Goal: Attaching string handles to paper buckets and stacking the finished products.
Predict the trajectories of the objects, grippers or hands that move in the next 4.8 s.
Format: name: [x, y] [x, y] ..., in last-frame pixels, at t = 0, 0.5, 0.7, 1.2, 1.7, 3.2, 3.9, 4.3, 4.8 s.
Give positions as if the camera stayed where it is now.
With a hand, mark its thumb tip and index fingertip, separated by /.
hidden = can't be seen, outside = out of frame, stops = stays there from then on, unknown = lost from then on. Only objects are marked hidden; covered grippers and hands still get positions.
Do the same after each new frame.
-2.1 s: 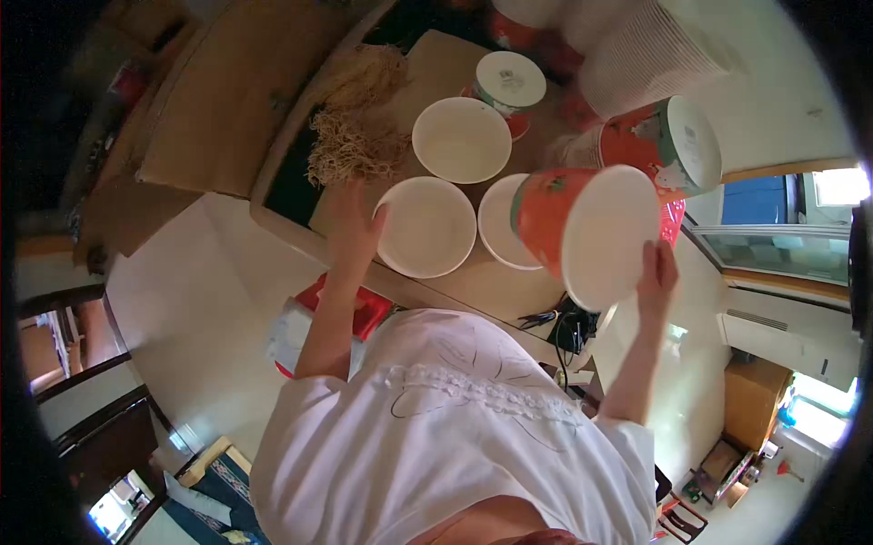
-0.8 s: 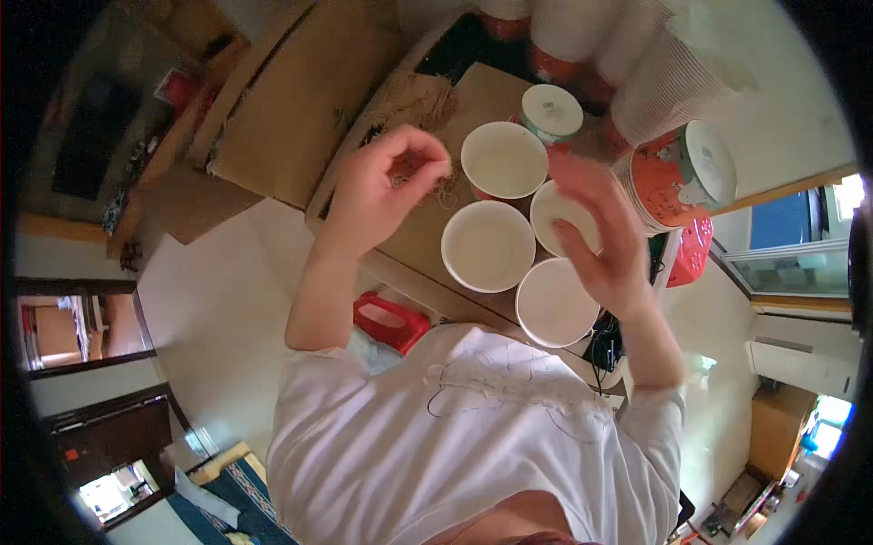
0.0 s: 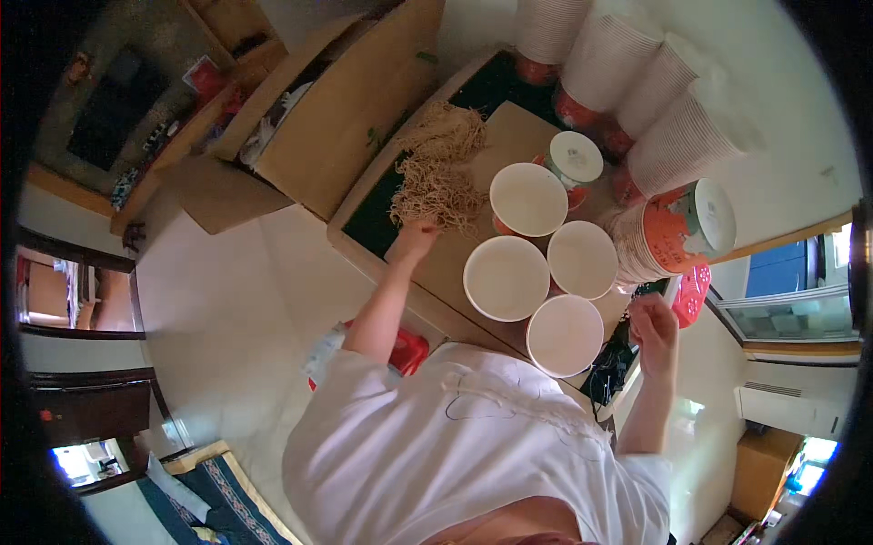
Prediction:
orange paper bucket with white inside: [565, 334] [565, 334] [565, 334] [565, 334] [565, 334] [571, 334] [536, 330] stops
piece of tan twine: hidden hidden [438, 161] [568, 309] [587, 337] [718, 388] [569, 351] [593, 344] [596, 345]
left hand: [440, 228]/[436, 229] [445, 190]/[444, 198] [432, 113]/[435, 122] [570, 317]/[565, 314] [532, 379]/[528, 373] [603, 366]/[594, 354] [563, 363]/[568, 340] [536, 369]/[552, 342] [547, 365]/[561, 343]
right hand: [636, 306]/[634, 309] [615, 330]/[613, 330] [609, 328]/[602, 327] [580, 302]/[567, 302] [632, 312]/[621, 318] [747, 402]/[754, 394] [575, 347]/[572, 345] [565, 350]/[566, 348] [569, 352]/[572, 349]

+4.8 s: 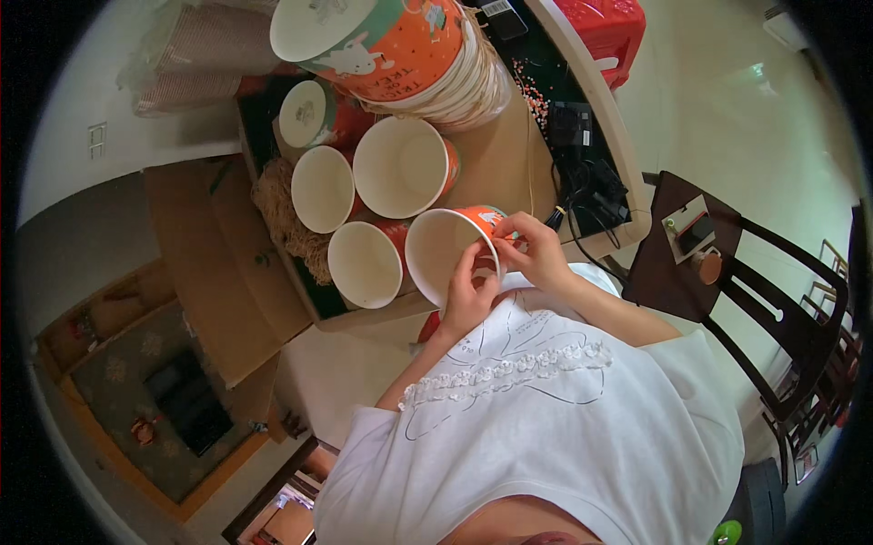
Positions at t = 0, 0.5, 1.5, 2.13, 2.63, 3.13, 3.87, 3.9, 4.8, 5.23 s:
piece of tan twine: [527, 198] [506, 232] [479, 230] [478, 228] [479, 241] [482, 231] [483, 232] [483, 232] [473, 238] [473, 241]
left hand: [492, 276]/[487, 240] [491, 237]/[491, 239] [486, 245]/[483, 243] [496, 244]/[492, 234] [474, 231]/[480, 234] [478, 236]/[481, 233] [480, 237]/[484, 230] [479, 237]/[482, 229] [472, 243]/[469, 230] [472, 244]/[477, 241]
right hand: [500, 242]/[501, 235] [516, 245]/[514, 234] [477, 225]/[484, 220] [482, 231]/[485, 228] [488, 237]/[482, 229] [493, 235]/[485, 226] [491, 236]/[488, 233] [491, 236]/[489, 233] [485, 240]/[478, 230] [485, 244]/[480, 235]

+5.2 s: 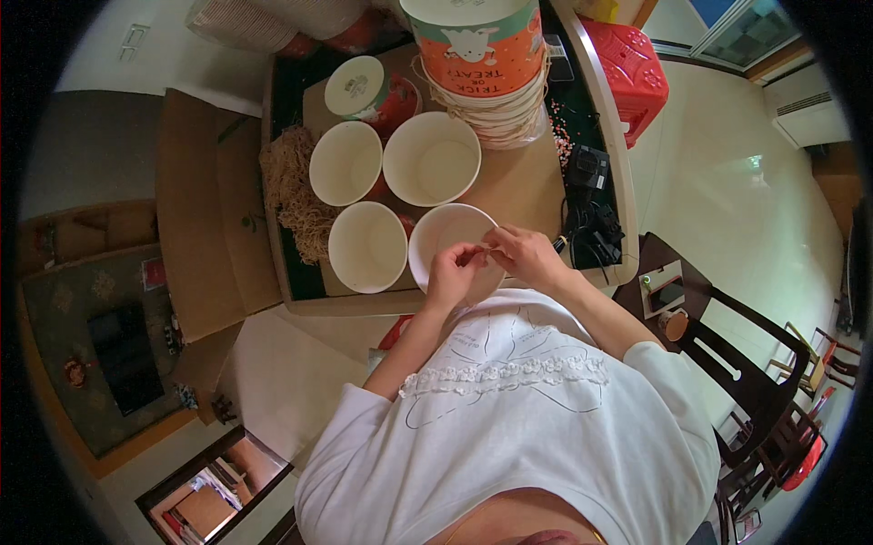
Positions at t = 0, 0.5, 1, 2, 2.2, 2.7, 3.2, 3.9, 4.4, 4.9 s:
orange paper bucket with white inside: [457, 252] [458, 257] [458, 257] [456, 255] [456, 256] [477, 261] [519, 224] [484, 237] [487, 257] [471, 242]
piece of tan twine: [484, 248] [480, 252] [480, 251] [480, 262] [490, 269] [503, 289] [419, 268] [453, 268] [533, 253] [539, 235]
left hand: [480, 252]/[484, 250] [472, 248]/[475, 244] [474, 254]/[473, 252] [467, 265]/[465, 264] [483, 276]/[481, 272] [527, 342]/[528, 336] [391, 277]/[390, 274] [528, 275]/[527, 270] [505, 281]/[505, 278] [526, 259]/[513, 234]
right hand: [497, 252]/[495, 243] [492, 255]/[495, 250] [494, 255]/[495, 249] [490, 260]/[488, 253] [504, 258]/[505, 252] [502, 224]/[503, 198] [567, 244]/[568, 222] [526, 247]/[521, 256] [583, 198]/[577, 201] [574, 197]/[570, 197]

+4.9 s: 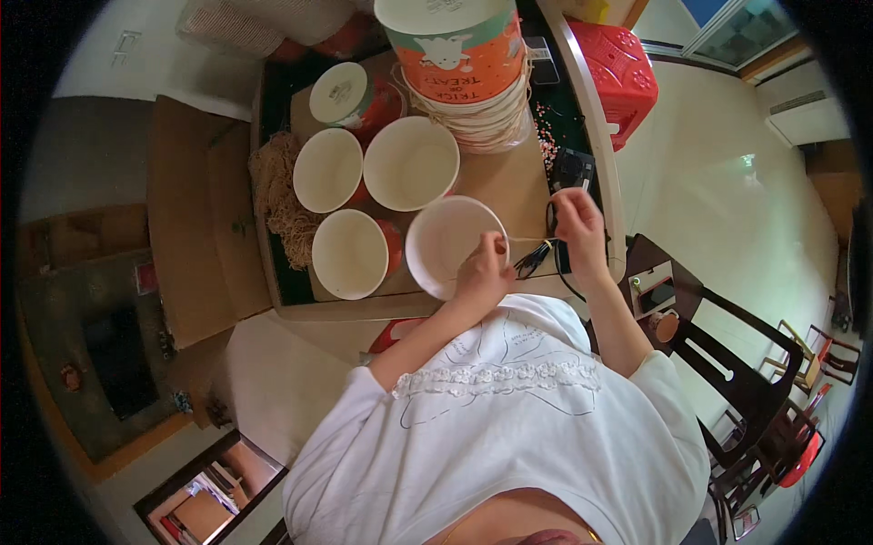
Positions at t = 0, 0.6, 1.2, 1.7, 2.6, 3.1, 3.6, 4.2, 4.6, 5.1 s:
orange paper bucket with white inside: [457, 247] [471, 253] [488, 240] [459, 238] [480, 234] [476, 237] [466, 244] [467, 249] [469, 261] [466, 250]
piece of tan twine: [525, 240] [468, 255] [466, 262] [478, 250] [499, 240] [499, 247] [498, 252] [483, 243] [477, 237] [507, 257]
left hand: [512, 264]/[499, 238] [464, 277]/[464, 260] [461, 278]/[461, 252] [481, 273]/[476, 236] [494, 266]/[494, 234] [492, 275]/[499, 241] [497, 254]/[498, 248] [480, 251]/[478, 248] [460, 231]/[455, 232] [508, 268]/[507, 259]
right hand: [560, 201]/[556, 202] [486, 288]/[482, 281] [484, 298]/[483, 292] [496, 273]/[495, 267] [519, 238]/[520, 236] [512, 242]/[510, 249] [507, 252]/[507, 258] [505, 227]/[496, 222] [516, 252]/[516, 252] [519, 245]/[513, 243]

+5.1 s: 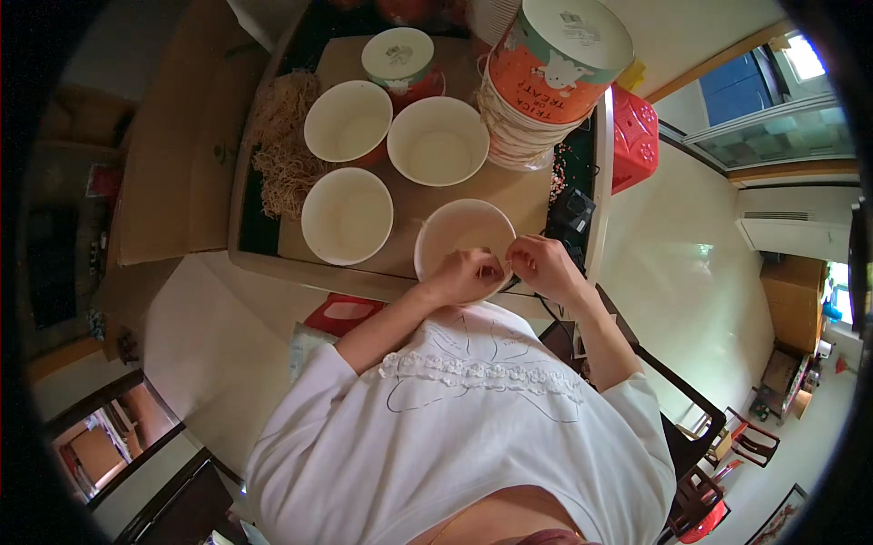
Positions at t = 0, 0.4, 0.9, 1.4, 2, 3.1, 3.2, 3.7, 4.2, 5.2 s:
orange paper bucket with white inside: [465, 249] [464, 235] [463, 234] [459, 241] [457, 234] [458, 238] stops
piece of tan twine: [502, 267] [488, 252] [485, 244] [481, 239] [486, 251] [486, 254] [486, 256] [491, 255] [490, 258] [498, 253]
left hand: [498, 277]/[498, 269] [479, 242]/[477, 240] [476, 238]/[474, 237] [477, 251]/[471, 233] [489, 255]/[477, 250] [484, 254]/[484, 259] [483, 253]/[483, 259] [483, 259]/[495, 242] [480, 265]/[476, 263] [492, 264]/[492, 259]
right hand: [520, 259]/[515, 256] [515, 250]/[513, 246] [490, 247]/[494, 241] [498, 237]/[502, 231] [498, 250]/[499, 249] [498, 260]/[499, 255] [497, 264]/[498, 258] [497, 263]/[500, 259] [500, 261]/[502, 258] [507, 255]/[507, 253]

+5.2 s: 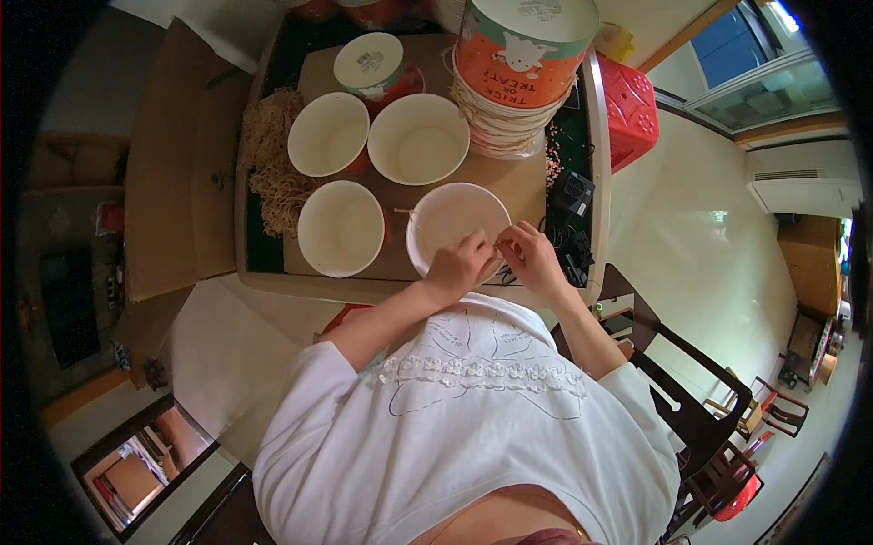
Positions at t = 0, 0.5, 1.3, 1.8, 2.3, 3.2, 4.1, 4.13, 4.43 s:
piece of tan twine: [495, 247] [496, 240] [489, 242] [489, 242] [479, 243] stops
left hand: [491, 259]/[490, 254] [485, 237]/[491, 245] [486, 242]/[489, 240] [485, 245]/[488, 241] [470, 242]/[471, 241] stops
right hand: [504, 248]/[503, 246] [503, 249]/[501, 241] [495, 248]/[496, 242] [493, 248]/[497, 243] [489, 250]/[487, 239] stops

